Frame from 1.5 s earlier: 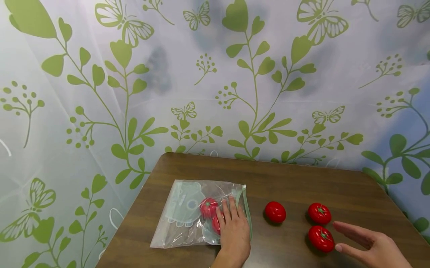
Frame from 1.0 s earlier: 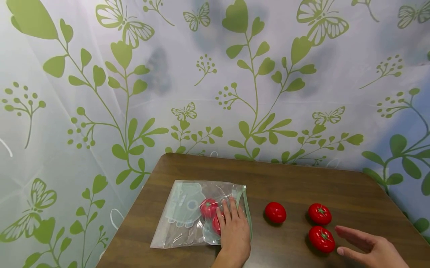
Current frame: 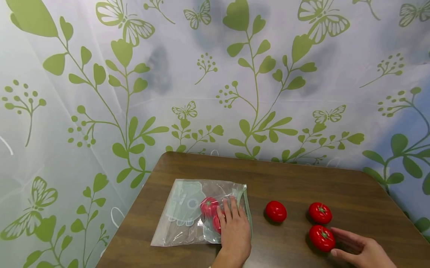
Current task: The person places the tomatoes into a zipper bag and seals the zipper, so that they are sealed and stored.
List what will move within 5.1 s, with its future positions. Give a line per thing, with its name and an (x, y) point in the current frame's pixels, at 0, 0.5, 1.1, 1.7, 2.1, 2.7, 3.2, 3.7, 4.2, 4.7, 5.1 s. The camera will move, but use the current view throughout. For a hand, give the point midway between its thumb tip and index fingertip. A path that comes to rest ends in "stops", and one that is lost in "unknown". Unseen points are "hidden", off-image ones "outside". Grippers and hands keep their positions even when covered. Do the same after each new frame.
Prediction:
red tomato: (322, 238) (321, 237) (321, 237) (307, 228) (287, 219) (265, 216) (255, 217) (249, 219) (248, 219) (246, 217) (246, 216)
right hand: (336, 240) (332, 239) (331, 238) (317, 230) (294, 220) (272, 216) (262, 218) (253, 221) (249, 221) stops

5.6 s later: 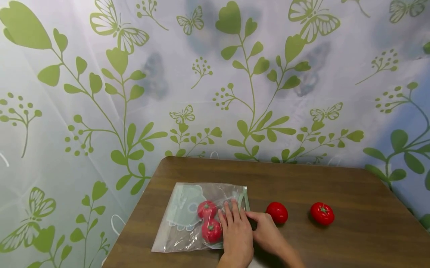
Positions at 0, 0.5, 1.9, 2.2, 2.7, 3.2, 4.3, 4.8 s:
red tomato: (231, 220) (216, 222) (212, 223) stops
red tomato: (322, 214) (322, 214) (322, 214) (322, 214) (322, 214) (322, 213) (308, 202) (281, 205)
right hand: (243, 222) (240, 224) (343, 221) (348, 222) (345, 218) (335, 213) (315, 204) (288, 206)

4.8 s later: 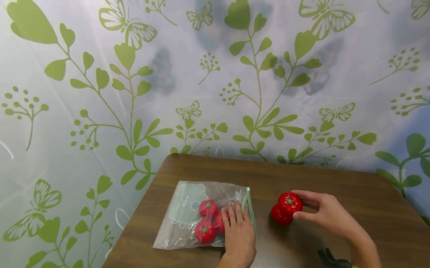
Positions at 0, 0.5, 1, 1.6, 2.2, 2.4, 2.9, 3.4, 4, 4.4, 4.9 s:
red tomato: (290, 203) (264, 208) (251, 208) (245, 211) (233, 208) stops
right hand: (296, 204) (269, 208) (255, 209) (248, 212) (247, 213) (245, 213) (243, 212) (246, 215) (277, 205) (296, 205) (293, 210)

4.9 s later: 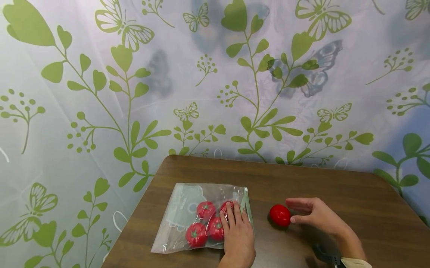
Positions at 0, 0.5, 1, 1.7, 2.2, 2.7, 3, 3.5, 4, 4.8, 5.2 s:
red tomato: (280, 216) (280, 215) (276, 213) (265, 214) (261, 216) (257, 218) (255, 220) (252, 221) (251, 222) hidden hidden
right hand: (292, 211) (287, 213) (283, 211) (272, 213) (267, 216) (263, 217) (260, 218) (255, 221) (252, 222) (245, 223) (247, 222)

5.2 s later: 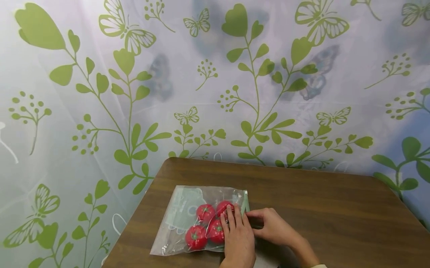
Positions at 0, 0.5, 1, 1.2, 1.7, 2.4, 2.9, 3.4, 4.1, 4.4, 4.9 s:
clear zipper bag: (201, 220) (201, 219) (201, 218) (201, 218) (202, 219) (207, 218) (208, 217) (210, 217) (223, 226) (232, 224) (243, 215)
red tomato: (216, 231) (216, 231) (216, 231) (216, 231) (216, 231) (216, 231) (216, 231) (208, 220) (214, 222) (225, 220) (223, 214)
red tomato: (225, 210) (225, 210) (225, 210) (225, 210) (225, 210) (225, 210) (225, 210) (222, 199) (217, 204) (222, 200) (224, 194)
red tomato: hidden (223, 229) (225, 228) (225, 228) (225, 228) (225, 228) (225, 228) (227, 223) (236, 219) (244, 214) (247, 217)
red tomato: (196, 237) (196, 237) (196, 237) (196, 237) (196, 237) (196, 237) hidden hidden (201, 242) (219, 245) (237, 232)
left hand: (251, 231) (249, 228) (251, 229) (258, 228) (247, 199) (247, 182) (243, 189) (239, 188) (230, 181) (231, 173) (231, 163)
right hand: (246, 224) (241, 226) (252, 219) (261, 221) (273, 240) (244, 260) (235, 251) (235, 248) (263, 241) (281, 221) (292, 200)

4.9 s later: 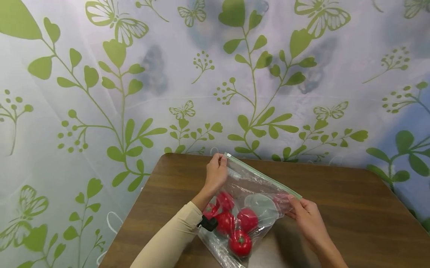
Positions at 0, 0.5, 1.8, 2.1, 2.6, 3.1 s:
red tomato: (225, 223) (229, 227) (225, 233) (224, 233) (223, 234) hidden
red tomato: (225, 201) (227, 205) (227, 211) (226, 211) (224, 209) hidden
red tomato: (210, 211) (213, 216) (213, 220) (213, 219) (212, 217) hidden
right hand: (290, 196) (271, 173) (245, 169) (255, 175) (274, 187) unknown

